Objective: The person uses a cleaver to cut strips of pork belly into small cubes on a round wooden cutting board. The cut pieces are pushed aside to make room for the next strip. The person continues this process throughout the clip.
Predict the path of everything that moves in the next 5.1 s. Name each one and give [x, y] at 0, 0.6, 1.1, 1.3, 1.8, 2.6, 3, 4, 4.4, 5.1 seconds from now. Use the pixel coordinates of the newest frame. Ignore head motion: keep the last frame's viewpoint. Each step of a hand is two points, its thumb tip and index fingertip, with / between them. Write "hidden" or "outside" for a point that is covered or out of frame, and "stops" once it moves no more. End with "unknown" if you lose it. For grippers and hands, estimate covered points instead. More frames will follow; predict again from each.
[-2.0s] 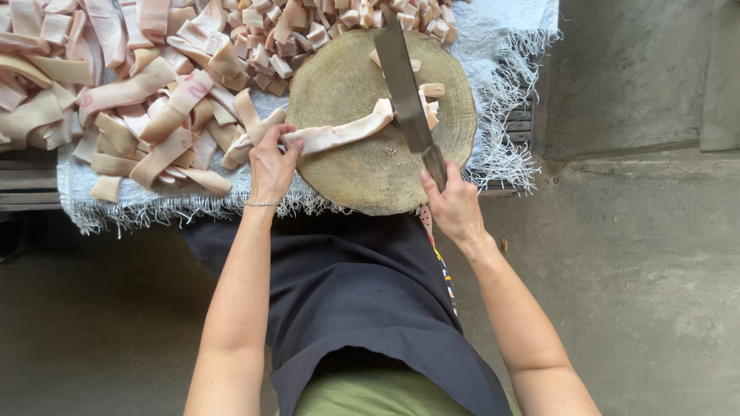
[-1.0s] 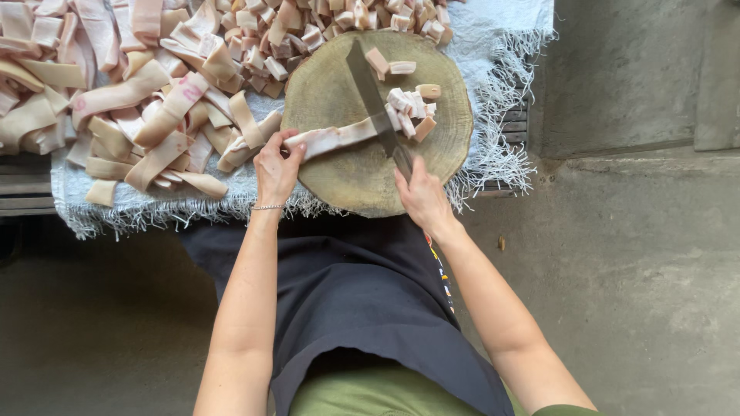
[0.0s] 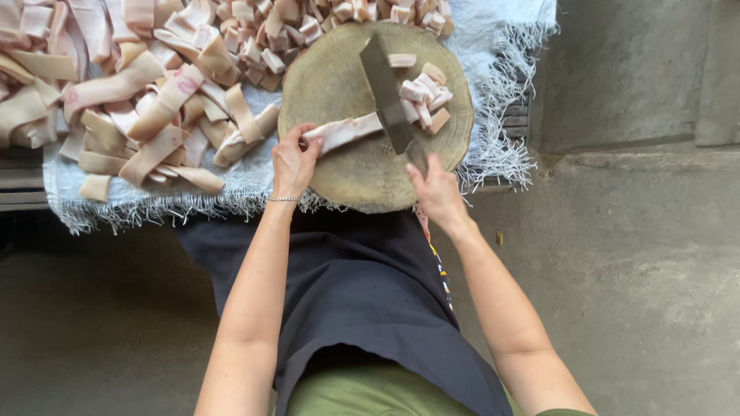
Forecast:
steel cleaver: [387, 95] [377, 98] [385, 68] [388, 98] [372, 98] [380, 107] [422, 56] [355, 97] [348, 55] [419, 78]
long pale pork belly strip: [343, 131] [344, 132] [357, 131] [352, 129] [357, 129] [354, 130] [366, 128] [354, 129] [358, 131] hidden
left hand: [318, 140]/[311, 125] [326, 140]/[319, 126] [339, 138]/[334, 125] [336, 133]/[331, 121] [347, 131]/[338, 123] [347, 125]/[342, 118] [352, 123]/[344, 108] [351, 125]/[349, 118] [354, 134]/[351, 125] [362, 120]/[359, 116]
right hand: [409, 163]/[421, 158] [401, 166]/[418, 166] [402, 161]/[417, 150] [414, 170]/[422, 175] [394, 170]/[409, 164] [409, 179]/[418, 185] [417, 161]/[433, 155] [380, 177]/[397, 172] [367, 118]/[379, 118] [427, 176]/[429, 175]

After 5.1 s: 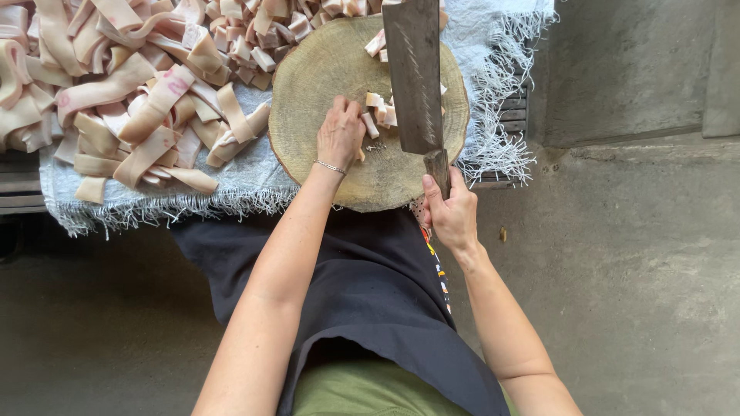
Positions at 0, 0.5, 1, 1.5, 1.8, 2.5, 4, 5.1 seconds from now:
steel cleaver: [415, 76] [397, 78] [337, 140] [400, 95] [396, 95] [377, 92] [389, 60] [382, 111]
short pork belly strip: [232, 110] [232, 110] [229, 106] [233, 92] [361, 120] [352, 131] [361, 116] hidden
bunch of pork belly cubes: [387, 109] [387, 109] [387, 109] [430, 91] [426, 90] [426, 90] [426, 90] [413, 89]
left hand: [359, 118]/[356, 114] [352, 115]/[352, 112] [248, 132]/[246, 119] [235, 92]/[234, 80] [343, 121]/[342, 109] [331, 133]/[327, 131] [306, 116]/[303, 106] [236, 148]/[215, 127]
right hand: [425, 176]/[427, 174] [410, 182]/[413, 181] [380, 204]/[394, 192] [421, 166]/[435, 163] [418, 166]/[430, 164] [404, 165]/[419, 160] [411, 161]/[421, 154] [414, 180]/[426, 171]

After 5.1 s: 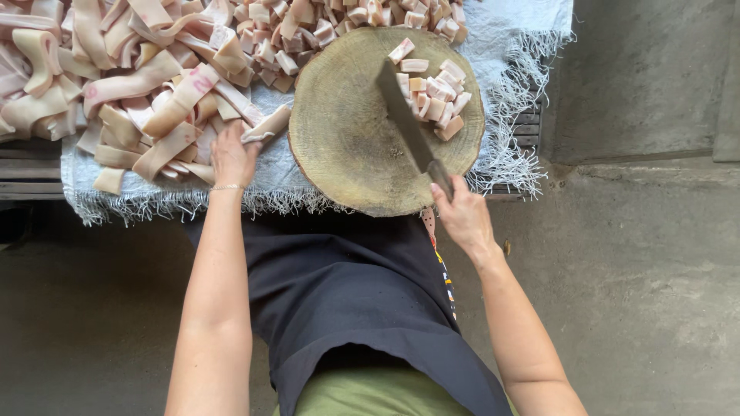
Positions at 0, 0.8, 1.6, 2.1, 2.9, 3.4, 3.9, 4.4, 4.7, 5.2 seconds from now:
steel cleaver: [405, 116] [425, 108] [425, 85] [398, 97] [439, 53] [416, 76] [393, 108] [374, 111] [422, 73] [487, 87]
ragged pork belly strip: [265, 126] [230, 126] [377, 131] [364, 134] [374, 131] [380, 134] [378, 140] [382, 142] [372, 144] hidden
left hand: [258, 146]/[239, 124] [233, 120]/[236, 124] [345, 135]/[339, 130] [342, 134]/[341, 128] [359, 130]/[358, 123] [363, 131]/[362, 125] [368, 133]/[366, 129] [367, 131]/[365, 126] [368, 142]/[361, 139] [425, 149]/[397, 94]
right hand: [433, 185]/[445, 177] [441, 176]/[450, 175] [440, 173]/[452, 164] [423, 170]/[436, 166] [446, 151]/[455, 150] [436, 164]/[447, 161] [419, 178]/[433, 180] [399, 183]/[417, 178] [433, 165]/[436, 172] [466, 164]/[478, 166]

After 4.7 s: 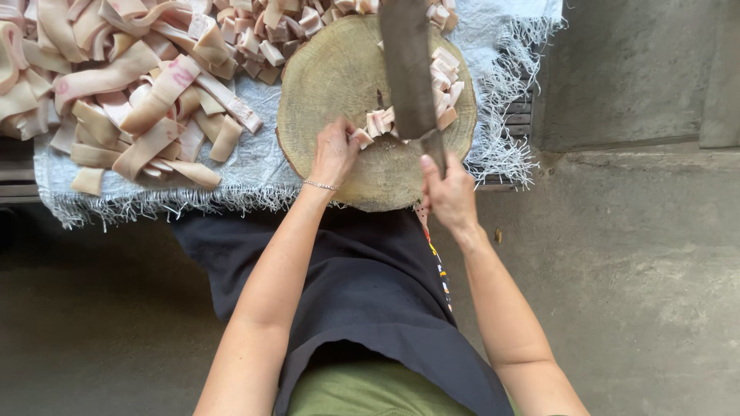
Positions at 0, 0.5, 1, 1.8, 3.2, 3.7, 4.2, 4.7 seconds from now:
steel cleaver: [408, 65] [474, 78] outside [461, 53] [448, 82] [435, 77] [434, 77] [426, 82]
narrow white pork belly strip: [229, 102] [229, 102] [229, 102] [229, 102] [219, 94] [230, 96] [339, 89] [370, 126]
bunch of pork belly cubes: [439, 92] [429, 82] outside hidden hidden hidden hidden hidden
left hand: [356, 136]/[349, 134] [414, 142]/[383, 87] [380, 24]/outside [378, 139]/[383, 118] [243, 125]/[231, 114] [254, 119]/[232, 105] [322, 111]/[328, 77] [335, 133]/[325, 128]
right hand: [423, 158]/[426, 166] [455, 156]/[467, 158] [410, 53]/[422, 59] [459, 145]/[464, 151] [445, 156]/[455, 159] [436, 154]/[451, 149] [434, 154]/[449, 149] [436, 158]/[446, 155]

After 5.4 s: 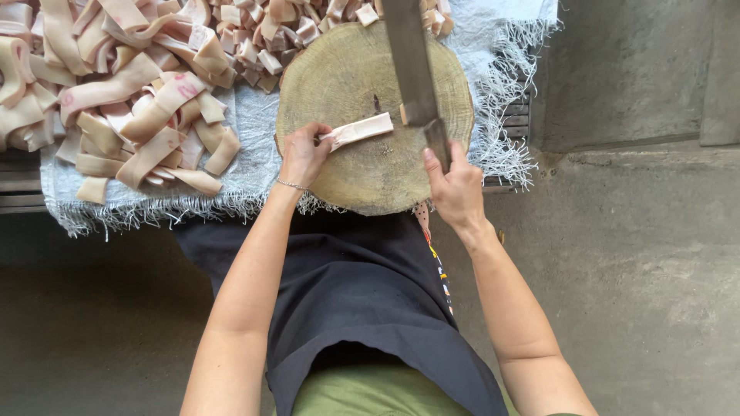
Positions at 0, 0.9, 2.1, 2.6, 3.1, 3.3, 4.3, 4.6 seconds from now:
steel cleaver: [410, 60] [369, 93] [357, 96] [373, 70] [386, 95] [408, 95] [413, 54] [375, 89]
smooth tan pork belly strip: [148, 157] [148, 157] [148, 157] [148, 157] [154, 150] [166, 144] [359, 129] [352, 138]
left hand: [330, 138]/[327, 131] [337, 134]/[335, 125] [346, 120]/[348, 114] [310, 129]/[310, 115] [142, 165]/[133, 152] [163, 137]/[168, 135] [329, 138]/[318, 134] [325, 139]/[317, 135]
right hand: [426, 151]/[437, 146] [393, 166]/[410, 158] [389, 172]/[405, 162] [405, 168]/[413, 164] [408, 169]/[417, 166] [421, 171]/[436, 156] [426, 154]/[441, 140] [400, 167]/[417, 162]

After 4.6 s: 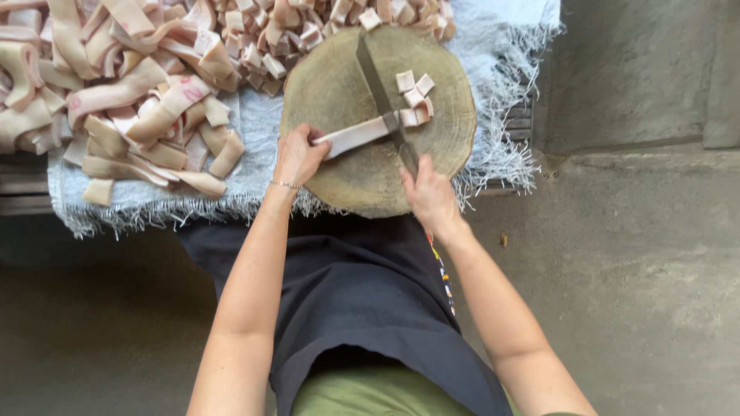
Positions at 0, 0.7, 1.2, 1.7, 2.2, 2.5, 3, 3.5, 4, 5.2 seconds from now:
steel cleaver: [377, 88] [377, 81] [371, 91] [374, 67] [423, 50] [372, 89] [355, 101] [379, 61] [431, 61] [414, 87]
smooth tan pork belly strip: [354, 136] [346, 127] [355, 132] [365, 128] [367, 128] [362, 133] [359, 138] [356, 132] hidden hidden
folded tan pork belly strip: [228, 155] [228, 155] [228, 155] [228, 155] [228, 155] [228, 155] [228, 155] [228, 155] [228, 155] [376, 132]
left hand: [327, 138]/[318, 133] [325, 135]/[317, 130] [342, 134]/[336, 127] [351, 130]/[343, 123] [357, 129]/[350, 124] [358, 127]/[350, 121] [348, 120]/[341, 112] [352, 132]/[349, 125] [315, 106]/[319, 88] [338, 153]/[355, 146]
right hand: [401, 166]/[418, 160] [406, 160]/[421, 153] [396, 165]/[412, 156] [399, 161]/[416, 152] [418, 152]/[431, 146] [403, 163]/[415, 161] [383, 179]/[399, 168] [406, 125]/[403, 136] [444, 142]/[446, 149] [428, 162]/[442, 157]

